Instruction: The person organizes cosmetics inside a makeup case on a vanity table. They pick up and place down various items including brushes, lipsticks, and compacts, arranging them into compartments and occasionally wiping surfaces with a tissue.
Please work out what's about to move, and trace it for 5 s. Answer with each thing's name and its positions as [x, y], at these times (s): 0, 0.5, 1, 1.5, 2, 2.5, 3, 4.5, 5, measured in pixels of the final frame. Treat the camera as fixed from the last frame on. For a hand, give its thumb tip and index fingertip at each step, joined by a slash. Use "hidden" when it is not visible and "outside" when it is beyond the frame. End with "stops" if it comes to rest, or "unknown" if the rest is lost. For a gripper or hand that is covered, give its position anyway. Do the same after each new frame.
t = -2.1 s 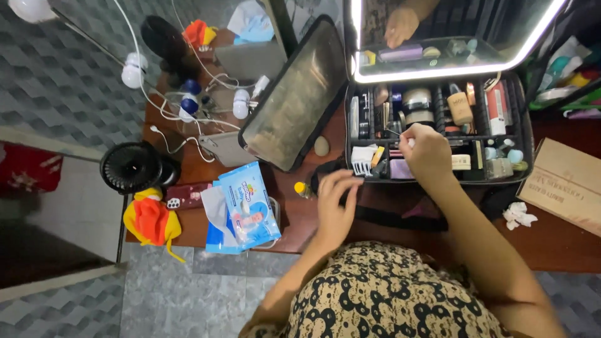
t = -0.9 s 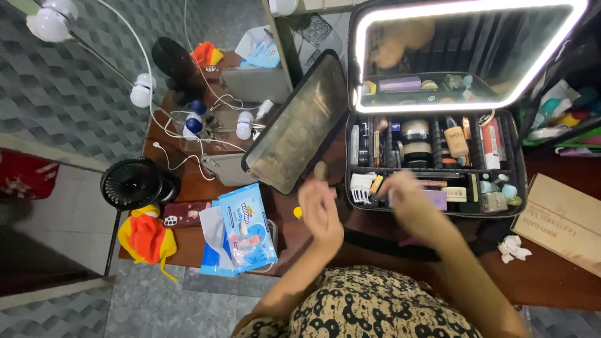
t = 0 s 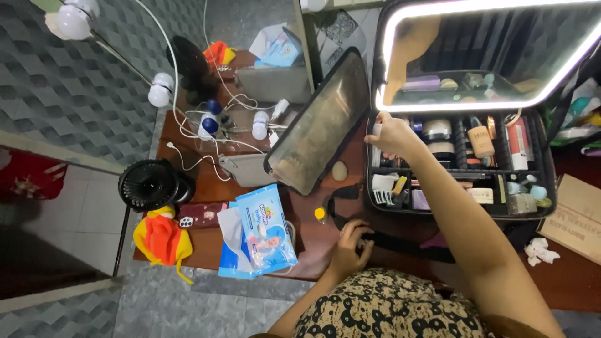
purple Haquhara box with white back: [377, 146] [389, 180] [363, 247] [361, 263] [340, 248] [336, 247] [337, 247] [353, 256] [353, 256]
round black cosmetic jar: hidden hidden hidden [407, 211] [386, 239] [392, 240] stops
left hand: [373, 242]/[371, 233] [365, 242]/[364, 223] [357, 240]/[356, 225] [353, 271]/[367, 261] [356, 266]/[356, 249] [339, 256]/[342, 247] [339, 254]/[343, 247] [347, 218]/[350, 197] [348, 218]/[352, 209]
right hand: [366, 138]/[378, 126] [399, 179]/[399, 163] [383, 147]/[385, 146] [404, 227]/[403, 215] [394, 242]/[392, 232] [377, 137]/[379, 139] [383, 141]/[382, 144] [391, 144]/[388, 137] [394, 232]/[395, 227]

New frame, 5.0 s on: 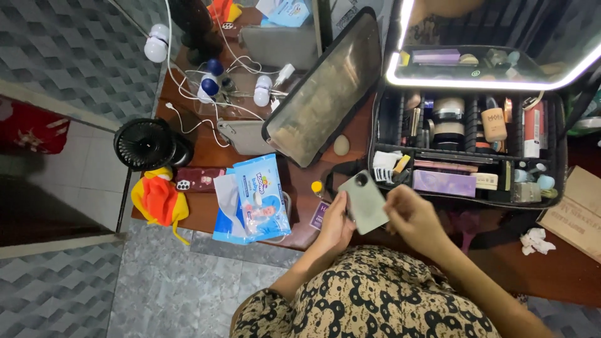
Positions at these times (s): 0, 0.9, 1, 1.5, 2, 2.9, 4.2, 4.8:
round black cosmetic jar: [387, 218] [387, 218] [387, 218] [387, 218] [387, 218] [387, 218] [387, 218] [411, 217]
metal mixing palette with thumb hole: [364, 202] [324, 214] [328, 212] [330, 204] [315, 200] [332, 216] [345, 183] [345, 183]
left hand: [344, 193]/[349, 185] [305, 207]/[303, 183] [308, 206]/[305, 182] [312, 194]/[310, 179] [296, 190]/[295, 175] [313, 210]/[319, 204] [356, 214]/[365, 206] [410, 210]/[415, 209]
right hand: [389, 210]/[390, 205] [376, 127]/[379, 132] [382, 134]/[378, 138] [380, 133]/[381, 138] [396, 131]/[391, 117] [344, 214]/[343, 205] [401, 222]/[411, 207] [421, 225]/[426, 209]

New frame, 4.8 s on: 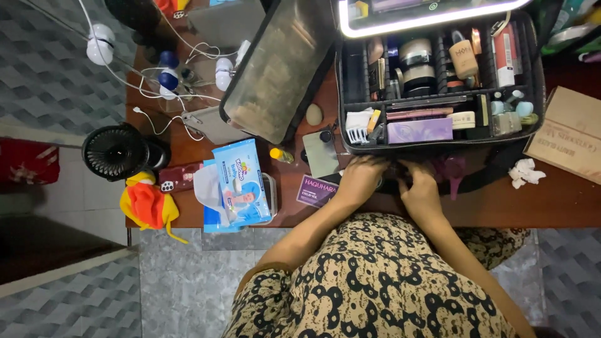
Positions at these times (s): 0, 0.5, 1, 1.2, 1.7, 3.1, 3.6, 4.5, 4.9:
round black cosmetic jar: [389, 175] [368, 179] [288, 201] [301, 197] [328, 183] [336, 180] [344, 182] [345, 179] [340, 174]
small white tissue wad: hidden hidden [342, 175] [343, 172] hidden [341, 180] [359, 167] [351, 163] [339, 184]
left hand: [384, 167]/[389, 165] [366, 198]/[364, 168] [303, 206]/[281, 198] [320, 204]/[291, 186] [312, 178]/[327, 163] [353, 179]/[340, 174] [351, 181]/[334, 177] [343, 175]/[336, 162] [330, 168]/[332, 159]
right hand: [397, 180]/[399, 162] [385, 172]/[384, 172] [349, 179]/[339, 170] [342, 176]/[342, 173] [334, 171]/[333, 170] [347, 177]/[343, 182] [363, 167]/[359, 171] [355, 169]/[355, 172] [346, 187]/[343, 191]

